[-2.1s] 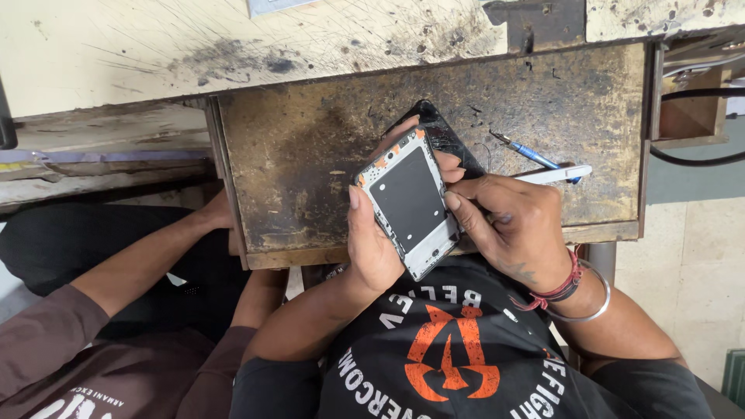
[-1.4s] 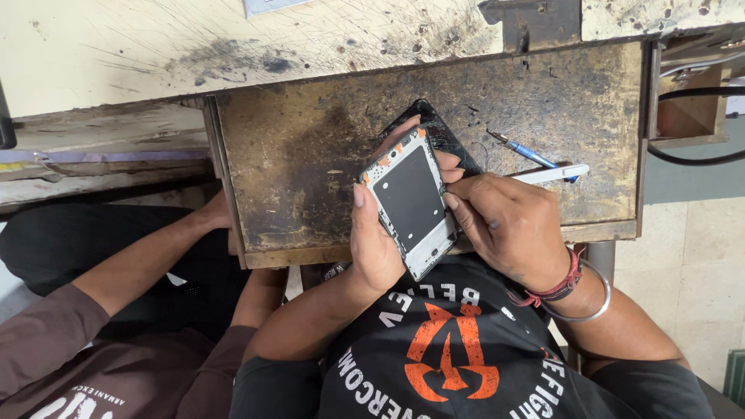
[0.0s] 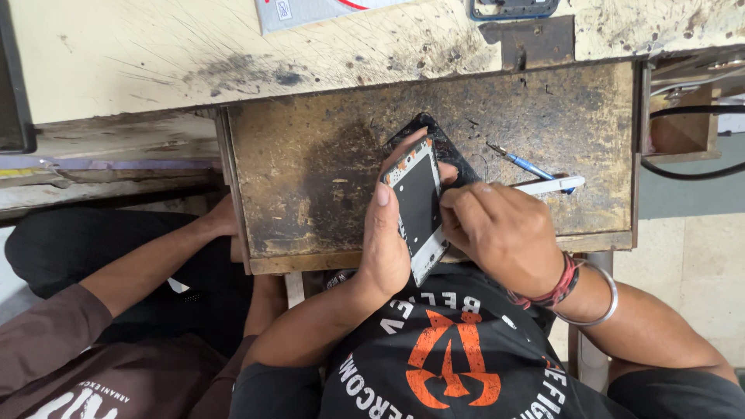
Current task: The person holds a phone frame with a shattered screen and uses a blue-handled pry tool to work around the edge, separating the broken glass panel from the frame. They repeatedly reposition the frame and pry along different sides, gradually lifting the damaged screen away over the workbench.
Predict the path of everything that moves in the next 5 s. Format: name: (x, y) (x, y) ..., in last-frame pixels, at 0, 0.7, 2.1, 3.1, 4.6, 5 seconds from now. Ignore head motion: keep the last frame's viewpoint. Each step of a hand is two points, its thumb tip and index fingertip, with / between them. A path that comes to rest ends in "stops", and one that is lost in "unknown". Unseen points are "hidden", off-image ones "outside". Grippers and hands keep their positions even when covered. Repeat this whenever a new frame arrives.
silver phone frame with black center panel: (419, 207) (417, 215) (398, 207) (406, 192) (428, 181) (426, 179)
left hand: (374, 184)/(419, 137) (372, 186)/(424, 145) (347, 178)/(399, 137) (338, 163)/(404, 119) (365, 159)/(450, 147) (368, 157)/(449, 153)
right hand: (448, 217)/(452, 203) (467, 217)/(468, 210) (524, 181)/(514, 174) (524, 176)/(536, 191) (428, 243)/(442, 229) (417, 232)/(429, 223)

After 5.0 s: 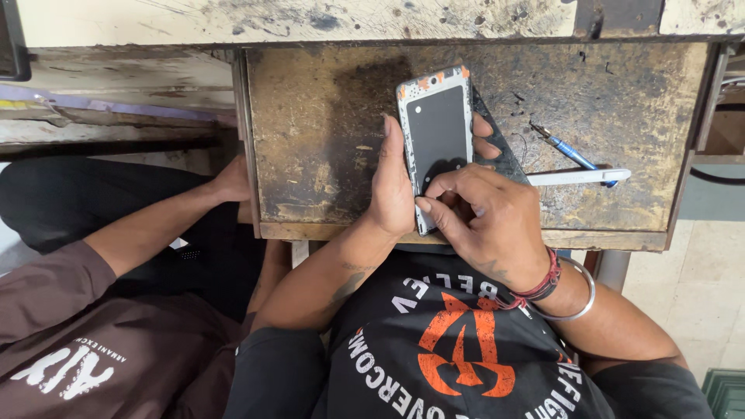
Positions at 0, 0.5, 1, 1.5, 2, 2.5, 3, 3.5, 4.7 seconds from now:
silver phone frame with black center panel: (439, 148) (442, 149) (443, 152) (443, 152) (443, 151) (449, 153) (450, 153) (451, 164) (446, 134)
left hand: (380, 116)/(468, 122) (387, 117)/(471, 109) (385, 115)/(468, 108) (383, 115)/(469, 110) (378, 114)/(466, 110) (383, 116)/(475, 120) (393, 120)/(472, 125) (400, 126)/(454, 144) (406, 145)/(450, 82)
right hand: (422, 203)/(436, 195) (425, 210)/(437, 193) (423, 211)/(433, 194) (424, 209)/(432, 190) (421, 201)/(430, 189) (433, 191)/(437, 175) (430, 175)/(436, 167) (433, 163)/(439, 141) (429, 171)/(438, 168)

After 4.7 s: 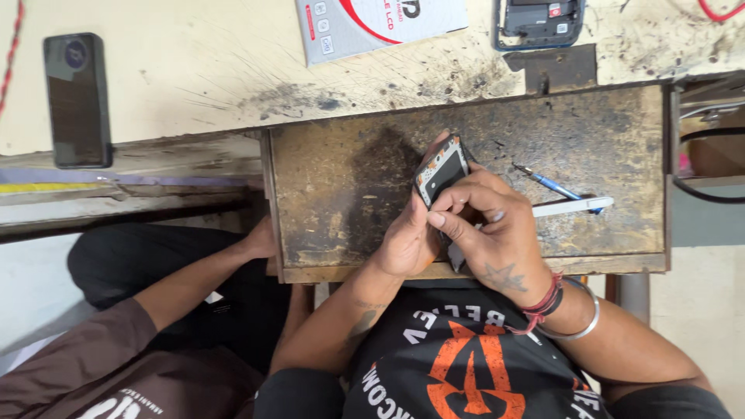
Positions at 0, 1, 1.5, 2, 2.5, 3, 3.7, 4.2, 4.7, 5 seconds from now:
silver phone frame with black center panel: (446, 182) (461, 193) (466, 197) (470, 191) (474, 189) (493, 182) (484, 196) (483, 196) (482, 199) (476, 200)
left hand: (410, 193)/(445, 137) (423, 204)/(468, 142) (420, 196)/(467, 137) (430, 208)/(463, 133) (437, 211)/(467, 133) (465, 202)/(487, 127) (442, 201)/(482, 135) (439, 203)/(479, 136) (437, 198)/(480, 143) (430, 192)/(491, 153)
right hand: (433, 215)/(441, 212) (451, 225)/(458, 220) (465, 219)/(465, 219) (461, 231)/(474, 224) (465, 230)/(478, 215) (486, 212)/(492, 207) (480, 233)/(489, 228) (494, 221)/(500, 218) (497, 243)/(504, 241) (506, 256)/(513, 248)

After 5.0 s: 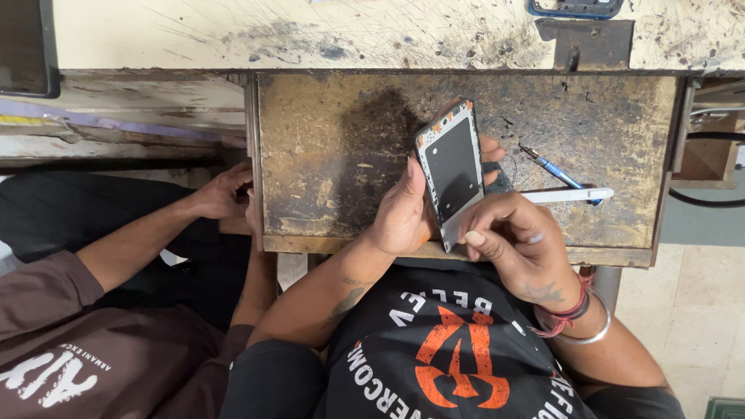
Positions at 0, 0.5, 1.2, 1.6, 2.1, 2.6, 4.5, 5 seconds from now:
silver phone frame with black center panel: (453, 175) (452, 173) (451, 167) (451, 168) (449, 165) (443, 168) (412, 187) (422, 186)
left hand: (407, 161)/(473, 128) (408, 172)/(466, 124) (424, 199)/(454, 112) (424, 202)/(455, 114) (419, 193)/(459, 126) (401, 169)/(459, 123) (366, 153)/(433, 135) (370, 153)/(443, 131)
right hand: (476, 233)/(483, 226) (513, 181)/(523, 165) (444, 215)/(455, 206) (443, 216)/(454, 207) (437, 213)/(451, 207) (436, 217)/(450, 212) unknown

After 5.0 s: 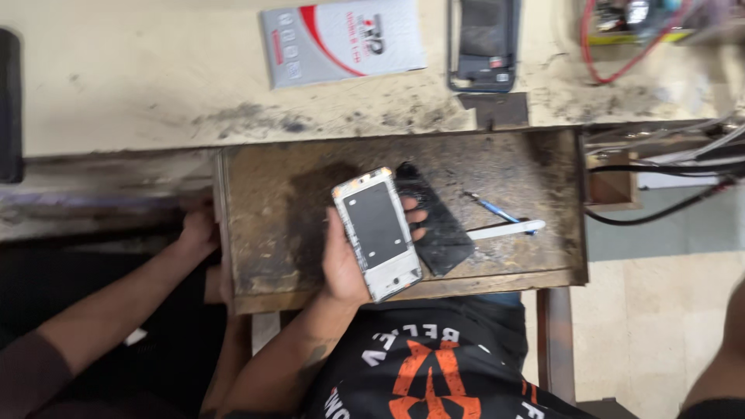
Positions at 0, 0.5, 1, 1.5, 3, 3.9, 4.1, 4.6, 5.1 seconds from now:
silver phone frame with black center panel: (377, 234) (378, 233) (382, 239) (396, 259) (402, 266) (400, 270) (396, 273) (402, 272) (438, 252)
blue-handled pry tool with flat metal ends: hidden (534, 252) (537, 268) (478, 291) (470, 306) (470, 307) (466, 306) (508, 258) (542, 219)
left hand: (327, 209)/(390, 185) (373, 217)/(391, 175) (363, 225)/(380, 184) (389, 253)/(380, 204) (428, 275)/(418, 218) (422, 278)/(413, 224) (413, 279)/(403, 224) (397, 274)/(374, 223) (384, 265)/(418, 220)
right hand: (692, 63)/(699, 60) (550, 244)/(575, 233) (510, 269)/(519, 255) (448, 263)/(454, 254) (431, 264)/(436, 259) (430, 268)/(438, 261) (431, 268)/(435, 259) (463, 235)/(471, 230) (494, 204)/(502, 204)

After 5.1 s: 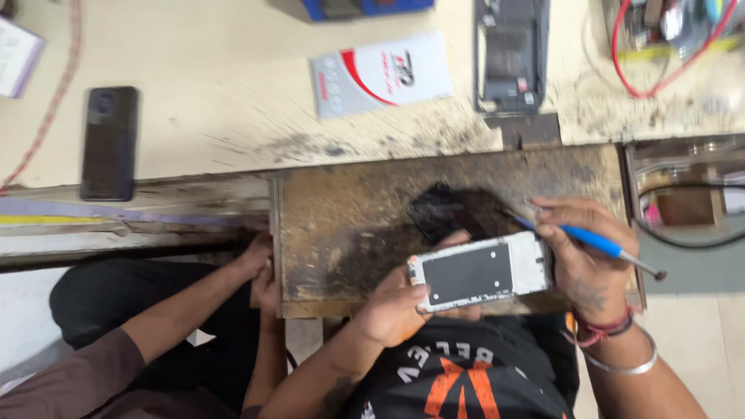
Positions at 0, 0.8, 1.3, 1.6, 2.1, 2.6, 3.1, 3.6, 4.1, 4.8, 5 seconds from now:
silver phone frame with black center panel: (480, 271) (469, 236) (471, 246) (471, 247) (470, 246) (470, 246) (467, 246) (470, 242) (462, 249) stops
blue-handled pry tool with flat metal ends: (591, 240) (546, 209) (548, 223) (556, 219) (525, 238) (564, 204) (515, 242) (504, 251) (555, 203) (561, 212) (528, 236)
left hand: (424, 280)/(459, 239) (457, 247)/(471, 224) (459, 265)/(468, 235) (458, 269)/(466, 237) (458, 268)/(464, 235) (454, 269)/(459, 236) stops
right hand: (538, 224)/(547, 224) (512, 204)/(523, 192) (505, 218)/(515, 212) (502, 219)/(512, 213) (490, 226)/(501, 220) (503, 216)/(511, 215) (479, 233)/(484, 228) (468, 250)/(475, 243) (487, 220)/(495, 217) (495, 215)/(505, 212) (483, 233)/(493, 228)

